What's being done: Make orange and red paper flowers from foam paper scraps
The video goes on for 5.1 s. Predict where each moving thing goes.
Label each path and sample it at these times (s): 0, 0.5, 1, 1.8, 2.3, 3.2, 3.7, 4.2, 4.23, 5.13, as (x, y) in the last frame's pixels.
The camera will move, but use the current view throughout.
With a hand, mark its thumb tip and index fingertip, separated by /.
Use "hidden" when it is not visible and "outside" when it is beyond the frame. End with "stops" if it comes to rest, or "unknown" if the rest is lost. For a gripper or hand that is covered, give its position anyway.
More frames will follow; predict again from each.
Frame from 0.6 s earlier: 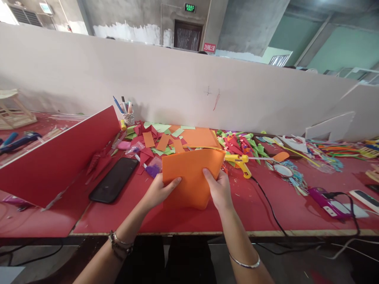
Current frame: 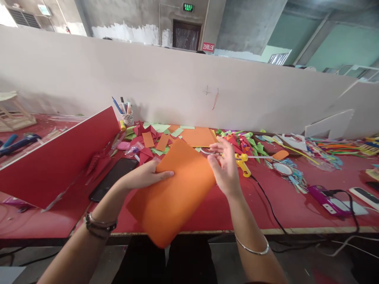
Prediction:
orange paper sheet: (173, 192) (175, 190) (178, 188) (181, 189) (180, 190) (180, 189) (181, 189) (180, 187) (180, 187) (189, 188)
right hand: (208, 157)/(213, 141) (197, 160)/(207, 172) (204, 165)/(205, 173) (180, 230)/(177, 203) unknown

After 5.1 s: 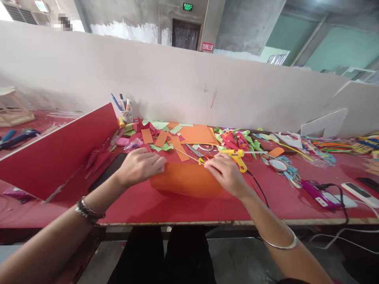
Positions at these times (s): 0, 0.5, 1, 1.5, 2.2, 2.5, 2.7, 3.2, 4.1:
orange paper sheet: (187, 179) (188, 178) (189, 197) (167, 197) (171, 198) (181, 195) (190, 182) (185, 173) (180, 183)
left hand: (162, 163)/(156, 165) (172, 164)/(168, 165) (177, 171)/(167, 180) (155, 169)/(144, 178) (173, 168)/(171, 174) (152, 164)/(151, 170) (143, 159)/(143, 161) (161, 169)/(159, 175) (177, 181)/(173, 165)
right hand: (207, 165)/(206, 170) (214, 162)/(211, 166) (198, 169)/(196, 176) (231, 162)/(228, 166) (184, 171)/(187, 176) (196, 170)/(197, 175) (206, 165)/(205, 171) (209, 161)/(208, 164) (168, 195)/(170, 172)

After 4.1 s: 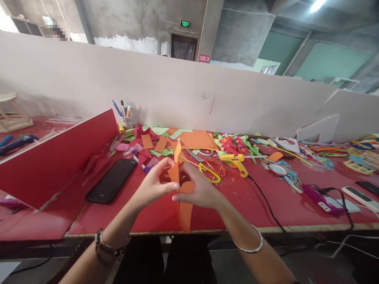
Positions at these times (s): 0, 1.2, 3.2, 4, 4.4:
orange paper sheet: (182, 188) (188, 197) (182, 202) (182, 204) (183, 205)
left hand: (180, 185)/(175, 169) (182, 193)/(178, 182) (143, 172)/(138, 177) (173, 180)/(176, 173) (174, 180)/(177, 172)
right hand: (171, 200)/(172, 176) (177, 195)/(179, 190) (214, 157)/(215, 164) (211, 176)/(212, 170) (212, 184)/(210, 176)

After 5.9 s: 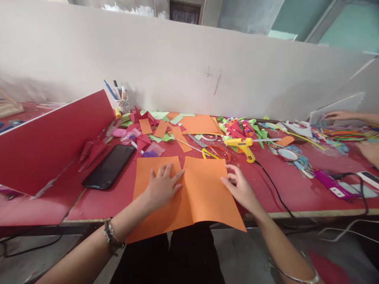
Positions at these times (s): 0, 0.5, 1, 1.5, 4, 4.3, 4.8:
orange paper sheet: (185, 193) (187, 193) (174, 195) (160, 197) (183, 151) (186, 156) (187, 152)
orange paper half sheet: hidden hidden (224, 199) (247, 198) hidden hidden hidden

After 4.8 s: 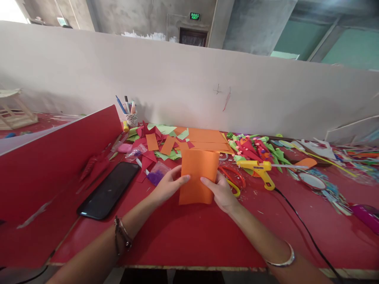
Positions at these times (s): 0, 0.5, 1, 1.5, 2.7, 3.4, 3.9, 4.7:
orange paper sheet: (198, 177) (198, 176) (197, 170) (199, 169) (200, 169) (199, 171) (199, 180) (197, 186)
left hand: (191, 177)/(193, 170) (198, 195)/(194, 199) (193, 182)/(183, 202) (192, 181)/(182, 198) (192, 179)/(181, 193) (192, 180)/(179, 199) (194, 189)/(179, 202) (196, 195)/(189, 205)
right hand: (203, 177)/(202, 169) (200, 180)/(200, 175) (203, 176)/(200, 171) (203, 175)/(201, 169) (205, 174)/(202, 168) (201, 179)/(198, 174) (217, 167)/(216, 156) unknown

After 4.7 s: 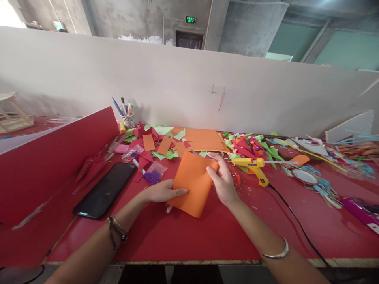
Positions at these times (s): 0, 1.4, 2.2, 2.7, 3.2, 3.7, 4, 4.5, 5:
orange paper sheet: (192, 184) (196, 180) (192, 186) (190, 188) (189, 195) (186, 189) (185, 187) (184, 181) (181, 177)
left hand: (191, 192)/(184, 203) (190, 192)/(182, 203) (190, 184)/(193, 184) (189, 183)/(192, 183) (190, 187)/(191, 191) (187, 182)/(188, 186) (186, 178)/(187, 182) (183, 174)/(185, 176) (180, 170)/(181, 172)

